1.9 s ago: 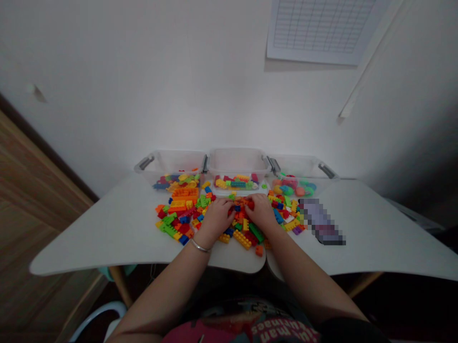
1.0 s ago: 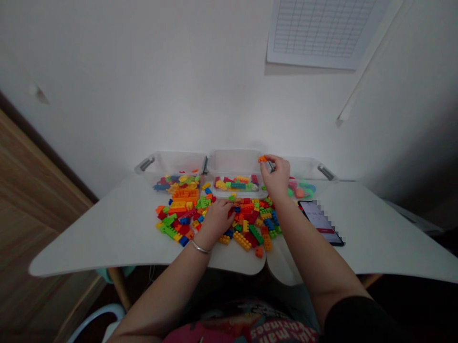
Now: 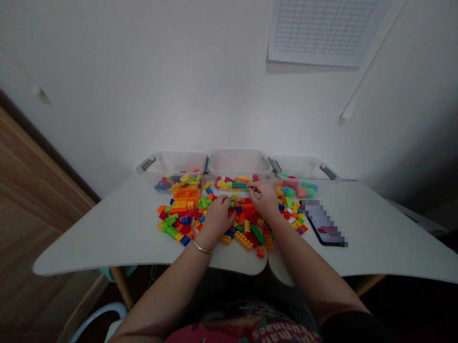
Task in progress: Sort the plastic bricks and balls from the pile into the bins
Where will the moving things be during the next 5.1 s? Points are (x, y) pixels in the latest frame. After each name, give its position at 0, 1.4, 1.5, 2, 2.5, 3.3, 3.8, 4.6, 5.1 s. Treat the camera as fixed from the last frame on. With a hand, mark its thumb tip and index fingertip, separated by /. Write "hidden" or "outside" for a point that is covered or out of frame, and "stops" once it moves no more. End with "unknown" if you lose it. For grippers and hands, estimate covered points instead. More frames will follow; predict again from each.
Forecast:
small yellow brick: hidden (245, 194) (245, 194) (257, 164) (248, 158) hidden hidden hidden hidden
small lime green brick: (265, 187) (265, 187) (265, 187) (265, 187) (265, 187) (265, 187) (264, 189) (255, 196) (249, 202)
right hand: (250, 189)/(246, 187) (247, 197)/(244, 192) (246, 197)/(244, 192) (257, 168)/(257, 163) (249, 160)/(252, 154) (275, 187)/(272, 185) (264, 190)/(266, 188) (267, 192)/(268, 190) (249, 205)/(250, 201)

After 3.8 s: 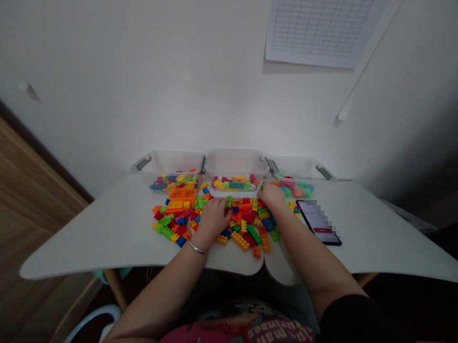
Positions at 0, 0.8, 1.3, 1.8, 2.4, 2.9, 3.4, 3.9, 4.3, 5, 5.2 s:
small lime green brick: (261, 189) (253, 196) (246, 202) (230, 193) (208, 180) (176, 162) hidden hidden hidden hidden hidden
left hand: (230, 210)/(229, 201) (230, 210)/(229, 201) (230, 207)/(229, 200) (233, 209)/(234, 206) (205, 183)/(206, 180) (177, 162)/(174, 162) (176, 166)/(175, 165) (200, 177)/(196, 168) (228, 204)/(231, 198) (228, 199)/(230, 196) (228, 198)/(229, 195)
right hand: (262, 190)/(263, 187) (264, 192)/(265, 189) (246, 204)/(247, 201) (237, 213)/(233, 206) (240, 209)/(235, 202) stops

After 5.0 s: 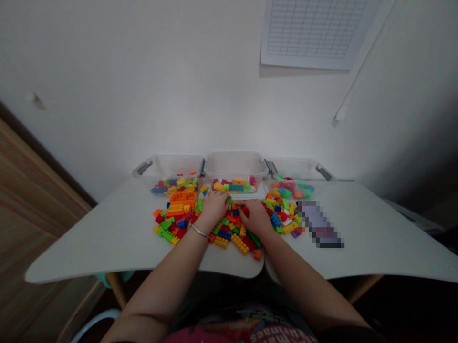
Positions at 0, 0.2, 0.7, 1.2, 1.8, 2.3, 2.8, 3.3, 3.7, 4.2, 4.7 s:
lime green brick: (228, 201) (228, 200) (219, 171) (218, 167) hidden hidden hidden hidden hidden hidden hidden
small blue brick: hidden hidden hidden hidden hidden hidden hidden (240, 204) (256, 170) (250, 168) (247, 175)
left hand: (228, 202)/(229, 199) (228, 201)/(229, 197) (216, 176)/(216, 169) (218, 169)/(215, 162) (219, 174)/(217, 163) (225, 209)/(231, 201) stops
right hand: (241, 211)/(237, 206) (241, 210)/(238, 206) (241, 211)/(239, 208) (241, 210)/(238, 209) (241, 210)/(238, 209) (239, 212)/(237, 208) (236, 215)/(236, 209) (241, 207)/(241, 203) (255, 174)/(257, 168) (249, 170)/(251, 172) (251, 173)/(251, 170)

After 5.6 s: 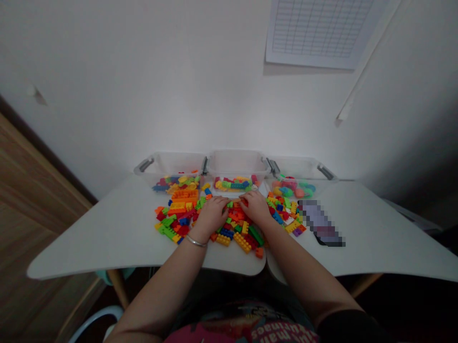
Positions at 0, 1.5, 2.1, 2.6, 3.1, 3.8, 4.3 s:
thin light orange brick: hidden (257, 160) (246, 172) hidden hidden hidden hidden
left hand: (226, 208)/(231, 202) (223, 206)/(223, 197) stops
right hand: (240, 201)/(240, 198) (263, 164)/(264, 163) (246, 165)/(249, 165) (254, 172)/(253, 164) (254, 208)/(250, 206) (252, 212)/(249, 211) (252, 212)/(250, 213)

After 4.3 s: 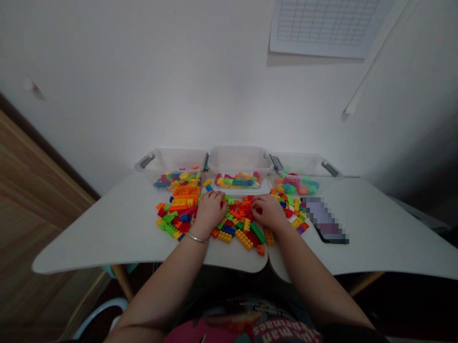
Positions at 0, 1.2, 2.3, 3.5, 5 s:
long bright orange brick: (249, 199) (246, 160) (243, 177) stops
bright orange brick: hidden hidden (247, 202) (252, 203) (235, 153)
right hand: (254, 209)/(252, 210) (252, 161)/(251, 162) (252, 205)/(248, 201) (252, 206)/(252, 202) (236, 157)/(240, 157)

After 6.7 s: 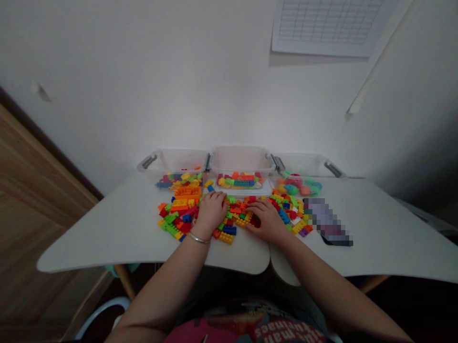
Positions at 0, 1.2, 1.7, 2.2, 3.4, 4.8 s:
yellow brick: hidden (244, 209) (244, 209) (249, 203) (255, 163) hidden
right hand: (246, 224)/(244, 211) (244, 213)/(244, 204) (243, 215)/(243, 204) (249, 208)/(249, 197) (252, 163)/(258, 152) (244, 206)/(241, 200)

